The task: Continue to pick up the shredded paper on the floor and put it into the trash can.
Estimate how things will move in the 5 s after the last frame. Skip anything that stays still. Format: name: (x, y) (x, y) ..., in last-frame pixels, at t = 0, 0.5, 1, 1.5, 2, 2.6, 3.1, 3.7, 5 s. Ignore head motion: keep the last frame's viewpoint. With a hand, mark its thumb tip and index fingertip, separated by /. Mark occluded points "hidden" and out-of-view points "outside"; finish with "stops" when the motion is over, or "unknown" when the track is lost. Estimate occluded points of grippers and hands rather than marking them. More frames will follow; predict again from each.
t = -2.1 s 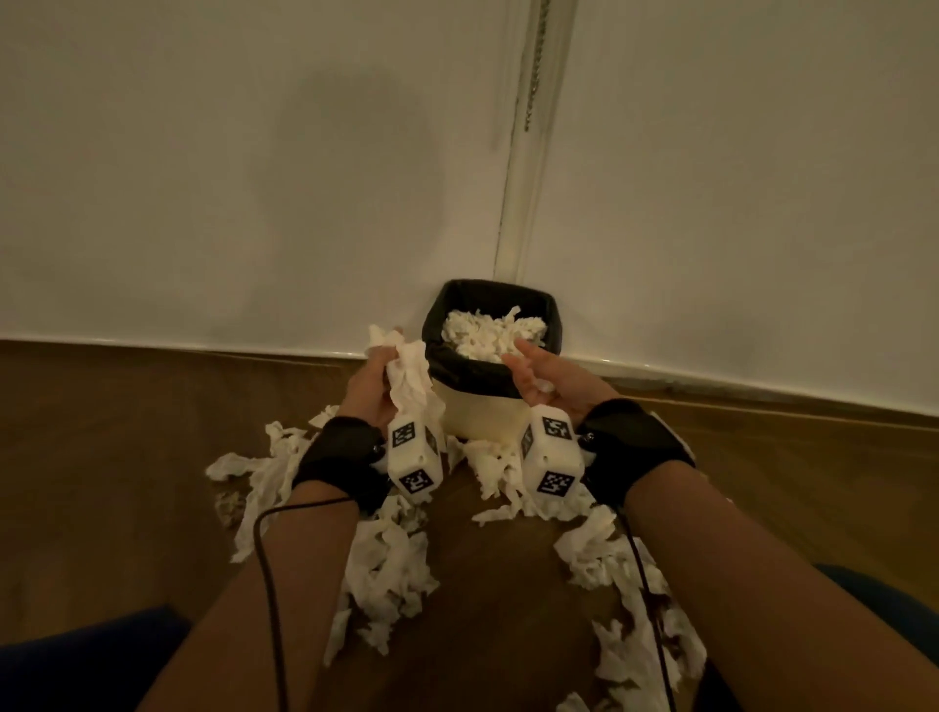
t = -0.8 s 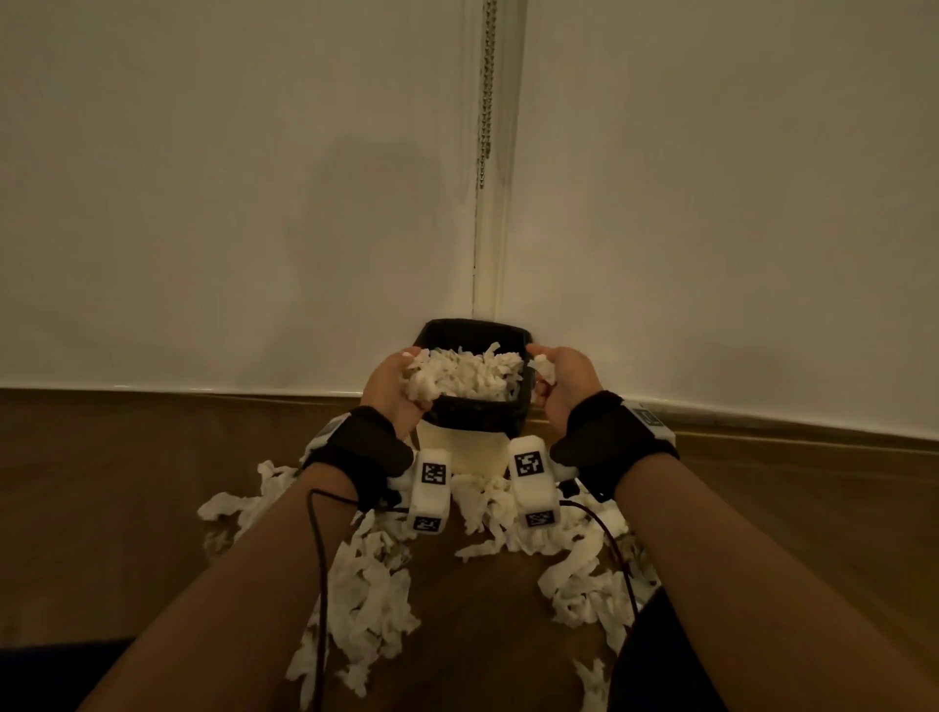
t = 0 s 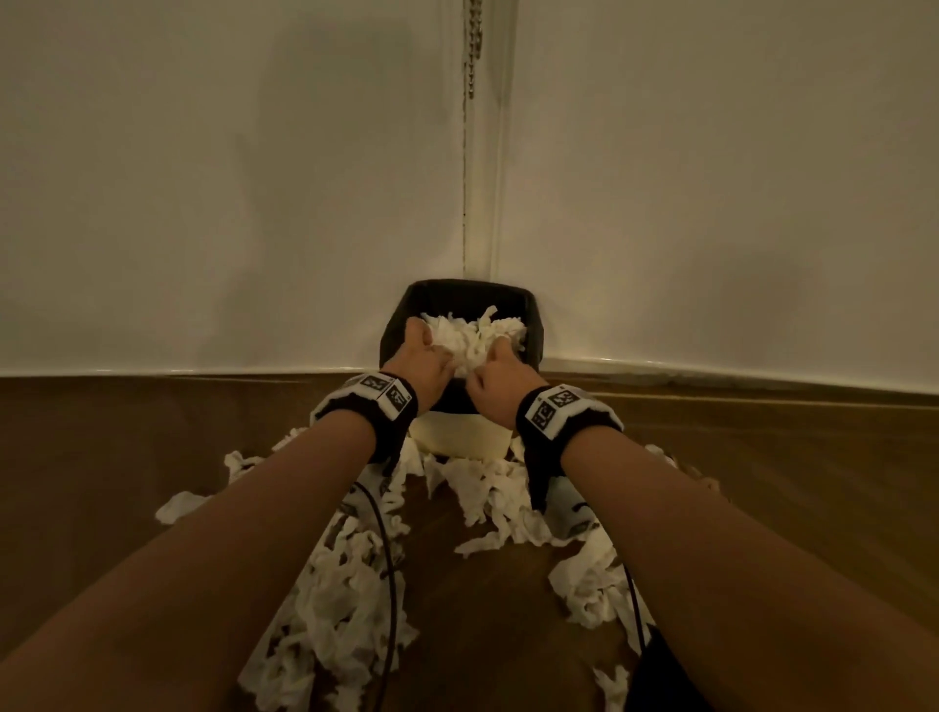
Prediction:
white paper shreds bunch: hidden hidden hidden (493, 507) (464, 505) (445, 522) (438, 506) (452, 369) (490, 377)
white paper shreds bunch: hidden hidden hidden hidden hidden (498, 489) (511, 489) (587, 344) (554, 359)
left hand: (449, 362)/(443, 358) (448, 350)/(446, 352) (454, 457)/(463, 456) (493, 552)/(486, 483) (438, 517)/(448, 509) (437, 510)/(429, 516) (417, 493)/(428, 466) (439, 375)/(454, 347) (519, 366)/(512, 365)
right hand: (467, 376)/(481, 392) (478, 393)/(479, 387) (494, 392)/(491, 401) (522, 452)/(525, 460) (532, 488)/(533, 491) (512, 530)/(531, 522) (510, 474)/(525, 467) (566, 336)/(543, 305) (532, 378)/(484, 349)

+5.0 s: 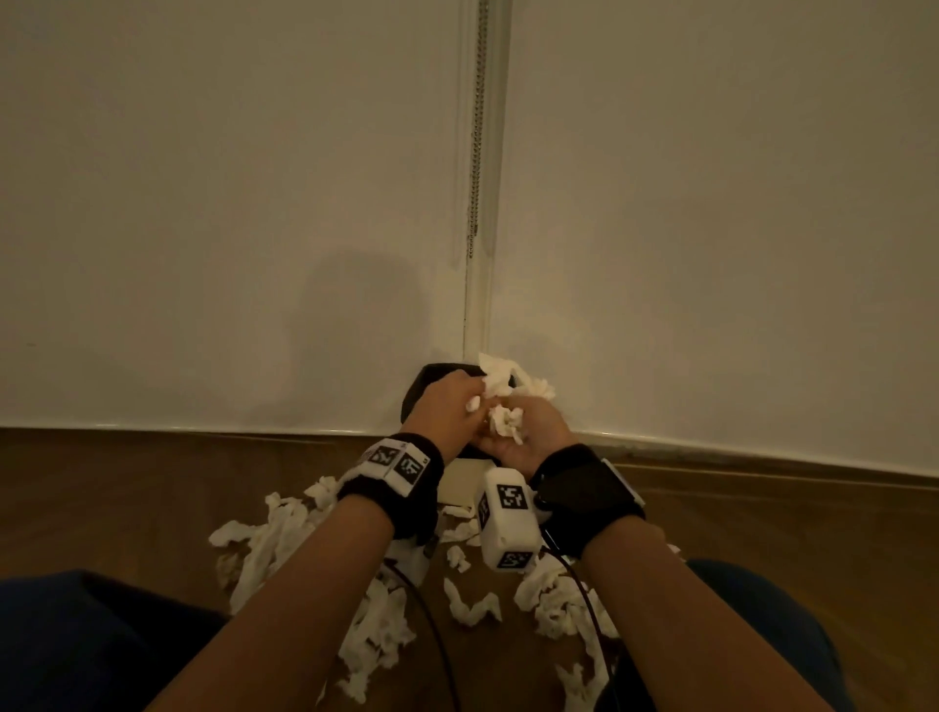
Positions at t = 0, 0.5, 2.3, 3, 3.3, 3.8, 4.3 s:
white paper shreds bunch: (474, 402) (481, 412) (430, 366) (441, 400) hidden hidden hidden
white paper shreds bunch: (512, 398) (520, 409) (508, 370) (478, 402) hidden hidden hidden
curled white paper strip: (471, 608) (471, 608) (471, 608) (471, 608) (471, 608) (471, 608) (480, 590)
left hand: (489, 394)/(486, 396) (499, 423)/(510, 418) (424, 369)/(428, 366) (443, 408)/(445, 407) (447, 406)/(446, 414) (483, 563)/(473, 521) (479, 611)/(471, 554)
right hand: (496, 400)/(471, 386) (497, 400)/(491, 390) (502, 379)/(492, 378) (475, 410)/(482, 408) (463, 417)/(470, 412) (535, 425)/(538, 423) (540, 441)/(546, 445)

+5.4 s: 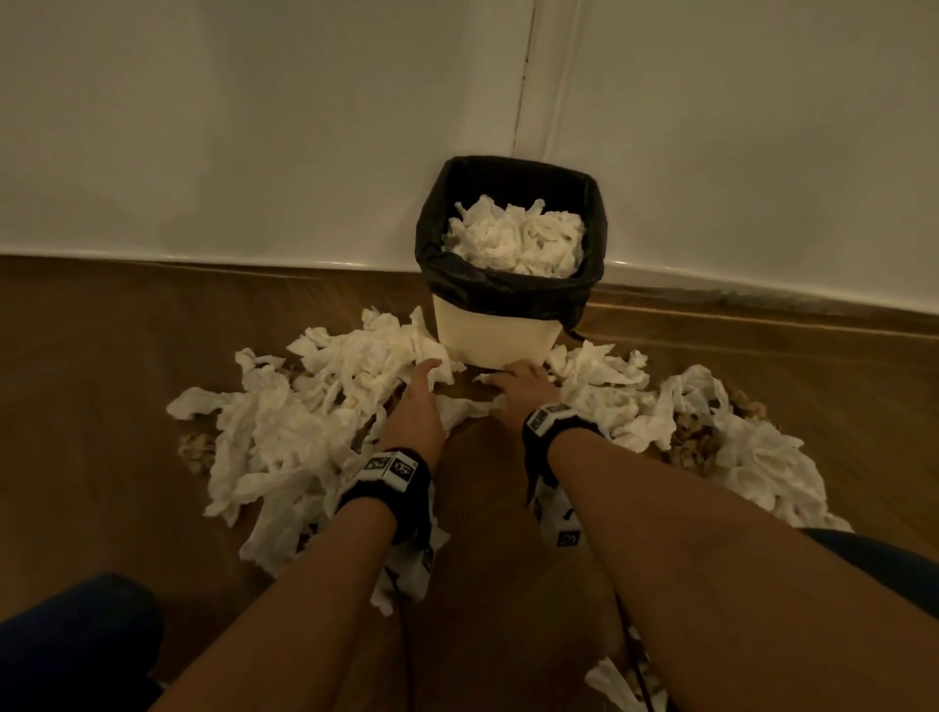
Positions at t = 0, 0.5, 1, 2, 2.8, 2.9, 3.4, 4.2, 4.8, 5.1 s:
curled white paper strip: (458, 410) (441, 410) (423, 407) (499, 226) (493, 222) (502, 216) (500, 224) hidden hidden hidden
small white paper scrap: hidden (483, 376) (482, 386) (742, 253) (620, 221) (600, 198) (543, 233) hidden hidden hidden
left hand: (441, 395)/(435, 359) (417, 411)/(430, 376) (415, 418)/(435, 382) (473, 241)/(504, 182) (458, 263)/(498, 216) (469, 240)/(508, 201) (501, 255)/(505, 251) (291, 367)/(316, 349) (275, 447)/(273, 428) (268, 449)/(258, 430)
right hand: (487, 406)/(486, 377) (468, 416)/(469, 397) (484, 409)/(490, 409) (732, 183)/(694, 156) (625, 207)/(602, 175) (599, 206)/(595, 198) (542, 254)/(549, 234) (388, 267)/(392, 276) (371, 411)/(344, 409) (378, 417)/(381, 409)

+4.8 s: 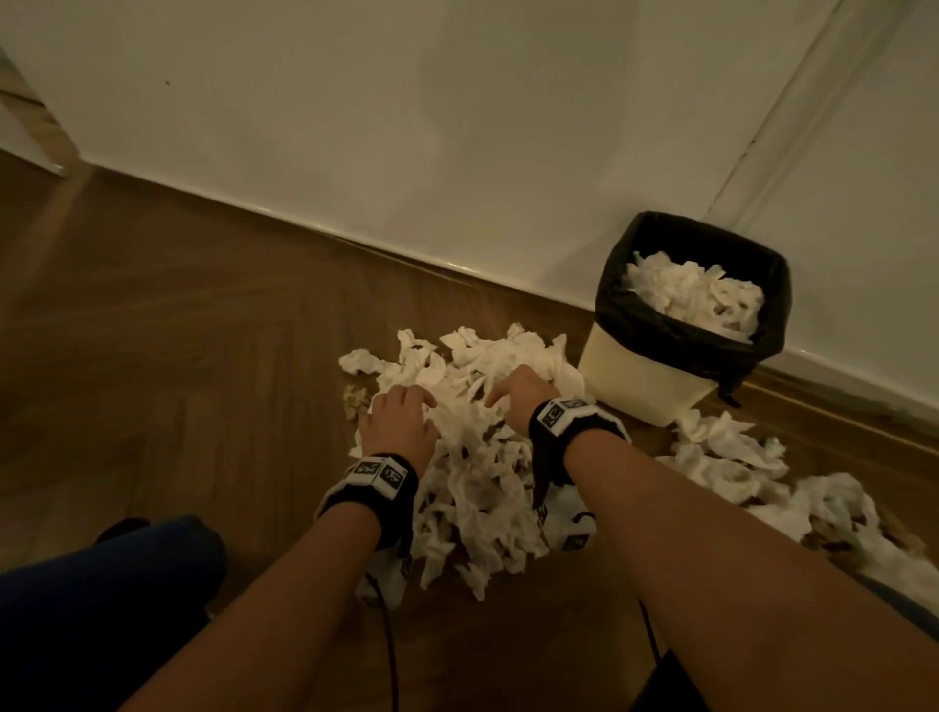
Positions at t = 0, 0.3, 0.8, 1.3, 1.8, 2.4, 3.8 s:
crumpled white paper piece: (499, 360) (499, 360) (505, 362) (529, 288) (703, 162) (849, 188) hidden
long white paper strip: hidden hidden (473, 423) (468, 385) (584, 239) (764, 189) (631, 263)
left hand: (429, 416)/(430, 400) (423, 416)/(420, 398) (463, 436)/(466, 404) (476, 350)/(485, 348) (589, 142)/(602, 123) (781, 94)/(808, 73) (489, 370)/(499, 362)
right hand: (513, 412)/(487, 403) (512, 419)/(513, 414) (529, 353)/(529, 343) (578, 274)/(570, 266) (761, 170)/(760, 156) (914, 191)/(908, 175) (549, 389)/(545, 399)

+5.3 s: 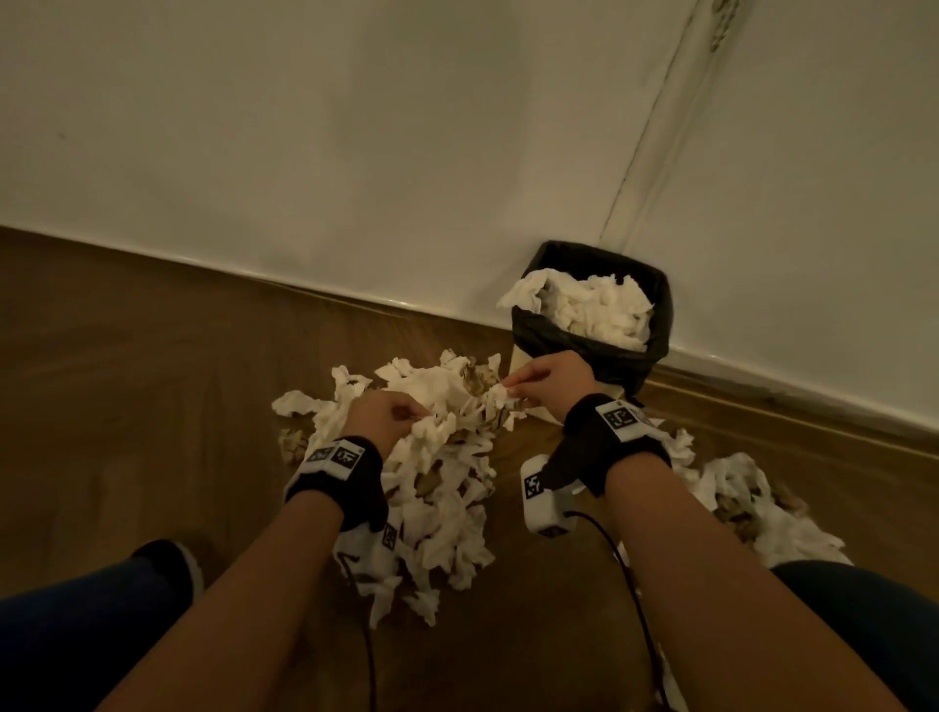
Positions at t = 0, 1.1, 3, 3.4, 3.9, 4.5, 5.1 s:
white and brown paper clump: (467, 401) (622, 190) (586, 297) (581, 299) stops
torn white paper piece: hidden hidden hidden hidden hidden (347, 481) (333, 445)
left hand: (418, 422)/(430, 418) (612, 154)/(626, 137) (562, 338)/(555, 328) (544, 266)/(548, 282) (389, 382)/(401, 378) (353, 507)/(306, 490) (316, 445)/(318, 443)
right hand: (508, 390)/(504, 384) (648, 243)/(648, 231) (576, 314)/(600, 323) (575, 279)/(581, 287) (453, 362)/(446, 365) (407, 429)/(404, 429) (405, 435)/(403, 423)

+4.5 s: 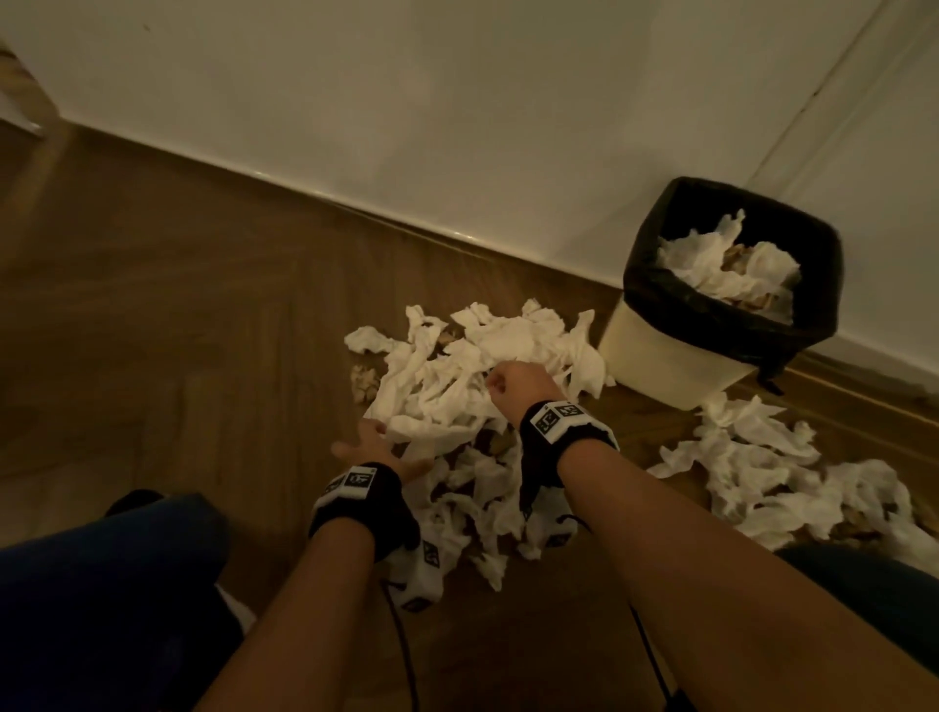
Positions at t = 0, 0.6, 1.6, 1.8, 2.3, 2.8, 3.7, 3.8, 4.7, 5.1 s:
white paper scrap: (467, 393) (464, 397) (670, 205) (780, 194) (785, 260) (790, 272) stops
torn white paper piece: (423, 430) (413, 392) (501, 279) (599, 202) (764, 207) (741, 242) stops
twisted white paper strip: (675, 460) (675, 460) (675, 460) (675, 460) (675, 460) (675, 460) (698, 451) (687, 441) (643, 365) (718, 328)
left hand: (428, 458)/(380, 434) (396, 390)/(399, 388) (490, 262)/(523, 251) (603, 175)/(608, 177) (762, 219)/(746, 225) (682, 287)/(673, 271) (663, 445)/(661, 446) (656, 417)/(664, 408) (616, 356)/(627, 347) (690, 296)/(699, 291)
right hand: (492, 384)/(487, 384) (488, 390)/(484, 376) (699, 211)/(700, 207) (819, 199)/(812, 194) (787, 278)/(767, 265) (895, 336)/(893, 331) (756, 448)/(743, 431) (742, 445)/(735, 424) (682, 440)/(672, 438) (738, 366)/(754, 365)

